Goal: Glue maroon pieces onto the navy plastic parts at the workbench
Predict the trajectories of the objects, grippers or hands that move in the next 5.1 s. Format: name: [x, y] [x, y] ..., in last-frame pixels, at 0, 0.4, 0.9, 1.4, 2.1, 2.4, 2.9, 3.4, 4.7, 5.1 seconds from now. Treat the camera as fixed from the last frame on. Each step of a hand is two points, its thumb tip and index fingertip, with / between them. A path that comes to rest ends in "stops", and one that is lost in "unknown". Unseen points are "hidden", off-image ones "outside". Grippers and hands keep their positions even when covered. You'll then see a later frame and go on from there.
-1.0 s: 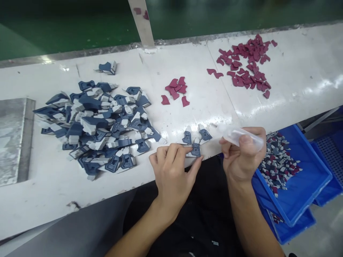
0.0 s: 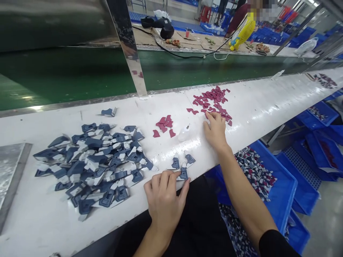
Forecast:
navy and gray plastic part: [183, 173] [186, 179] [195, 176] [190, 173] [191, 173] [191, 173] [190, 173] [190, 174] [203, 183] [201, 183]
flat maroon piece: [210, 114] [204, 137] [204, 141] [202, 174] [195, 170] [194, 170] [191, 171] [190, 171] [203, 184] [201, 185]
left hand: [184, 177]/[180, 174] [187, 180]/[183, 181] [197, 179]/[194, 177] [192, 177]/[188, 172] [194, 177]/[189, 177] [195, 177]/[190, 177] [195, 176]/[190, 179] [195, 176]/[191, 179] [202, 190]/[201, 182] [203, 189]/[200, 182]
right hand: [206, 122]/[204, 115] [207, 141]/[202, 141] [203, 143]/[203, 141] [201, 174]/[199, 174] [195, 169]/[199, 172] [191, 172]/[201, 179] [187, 175]/[199, 178] [187, 174]/[200, 177] [199, 180]/[206, 193] [202, 173]/[207, 192]

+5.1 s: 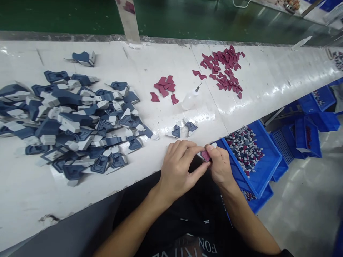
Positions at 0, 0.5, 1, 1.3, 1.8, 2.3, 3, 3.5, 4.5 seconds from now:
navy and gray plastic part: [206, 153] [207, 151] [207, 144] [202, 132] stops
navy and gray plastic part: [176, 131] [176, 131] [176, 131] [176, 131] [179, 139] [191, 148] [191, 147] [190, 149] [193, 148]
flat maroon piece: [205, 155] [208, 151] [209, 142] [205, 129] stops
flat maroon piece: [240, 95] [240, 95] [240, 95] [240, 95] [239, 95] [229, 110] [196, 149] [192, 147] [196, 148]
left hand: [207, 159]/[204, 151] [205, 158]/[203, 151] [201, 156]/[201, 144] [179, 140]/[171, 127] [180, 141]/[177, 140] [190, 151]/[190, 149] [192, 152]/[188, 149] [191, 150]/[188, 149] [195, 153]/[191, 150]
right hand: [206, 143]/[209, 162] [203, 147]/[205, 162] [202, 143]/[207, 156] [199, 129]/[209, 143] [240, 98]/[239, 91] [229, 112]/[229, 112] [197, 142]/[198, 144] [193, 142]/[194, 146] [200, 144]/[200, 147]

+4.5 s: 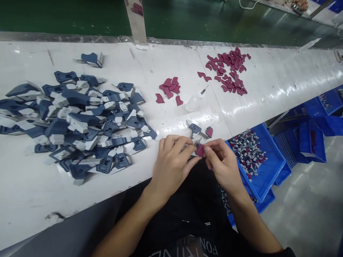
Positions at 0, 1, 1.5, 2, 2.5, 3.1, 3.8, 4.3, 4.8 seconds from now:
navy and gray plastic part: [197, 151] [205, 164] [206, 168] [206, 163] [206, 162] [225, 135] [220, 123] stops
navy and gray plastic part: [195, 128] [195, 128] [195, 128] [195, 128] [195, 128] [195, 128] [195, 128] [189, 141] [190, 149]
flat maroon piece: [200, 151] [202, 167] [202, 170] [205, 166] [205, 163] [221, 136] [222, 122] stops
flat maroon piece: hidden hidden hidden hidden hidden hidden [225, 87] [224, 108] [197, 141]
left hand: [198, 155]/[195, 152] [200, 170]/[205, 166] [207, 171]/[202, 172] [202, 158]/[201, 171] [213, 163]/[209, 179] [192, 152]/[191, 150] [194, 138]/[188, 134] [185, 149]/[187, 152] [184, 156]/[186, 159]
right hand: [204, 146]/[204, 149] [204, 157]/[211, 176] [208, 165]/[209, 185] [208, 155]/[210, 178] [208, 155]/[208, 178] [222, 131]/[227, 147] [225, 89]/[223, 87] [225, 103]/[225, 112] [203, 142]/[197, 140]

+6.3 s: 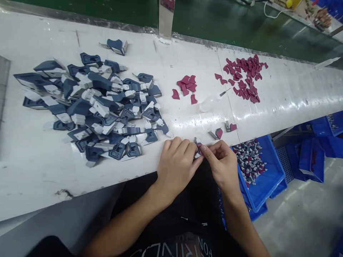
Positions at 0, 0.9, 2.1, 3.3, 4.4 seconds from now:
navy and gray plastic part: [197, 148] [204, 150] [213, 159] [211, 166] [212, 164]
flat maroon piece: [199, 146] [206, 149] [216, 161] [210, 169] [215, 165]
left hand: [200, 151]/[194, 156] [203, 155]/[199, 156] [214, 168]/[212, 163] [213, 177]/[210, 169] [214, 178]/[209, 168]
right hand: [201, 145]/[208, 155] [205, 150]/[205, 149] [215, 155]/[211, 172] [211, 157]/[205, 176] [203, 165]/[206, 180]

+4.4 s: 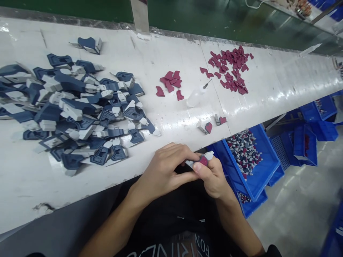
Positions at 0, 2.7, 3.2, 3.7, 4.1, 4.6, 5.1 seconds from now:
clear glue bottle: [196, 98] [196, 98] [196, 98] [196, 98] [196, 98] [197, 103] [223, 127]
navy and gray plastic part: [200, 160] [234, 116] stops
flat maroon piece: [203, 161] [236, 115] stops
navy and gray plastic part: hidden [143, 142] [181, 136] [184, 140] [186, 143] stops
navy and gray plastic part: hidden [139, 120] [183, 119] [179, 112] [181, 117] [178, 128] [177, 128]
navy and gray plastic part: hidden [150, 128] [191, 123] [191, 126] [202, 126] stops
right hand: [191, 162]/[197, 176] [132, 148]/[131, 133] [177, 139]/[178, 129] [190, 132]/[189, 129] [207, 121]/[205, 125] [186, 105]/[198, 92] [213, 130]/[220, 118]

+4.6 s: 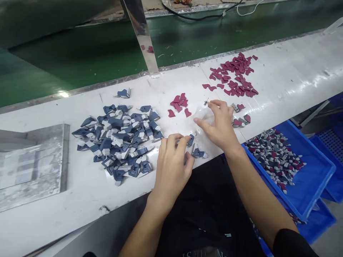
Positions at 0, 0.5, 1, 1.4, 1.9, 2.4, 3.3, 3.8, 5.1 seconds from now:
clear glue bottle: [203, 116] [226, 137] [223, 146] [219, 146] [224, 148] [223, 142] [220, 145] [240, 140] [237, 137]
navy and gray plastic part: [198, 153] [199, 154] [197, 155] [197, 156] [197, 155] [198, 155] [197, 154] [202, 145] [202, 145]
navy and gray plastic part: [190, 141] [189, 140] [189, 140] [189, 140] [189, 140] [189, 140] [189, 140] [191, 138] [202, 161]
left hand: [184, 153]/[191, 138] [193, 158]/[197, 147] [202, 159]/[194, 158] [203, 160]/[195, 158] [203, 160]/[195, 159] [202, 159]/[195, 158] [201, 159]/[194, 158] [206, 150]/[196, 142] [204, 162]/[201, 163]
right hand: [195, 119]/[204, 106] [220, 139]/[226, 127] [222, 142]/[219, 147] [216, 142]/[217, 149] [219, 142]/[225, 152] [219, 136]/[223, 145] [216, 140]/[216, 145] [246, 134]/[232, 139] [241, 130]/[231, 138]

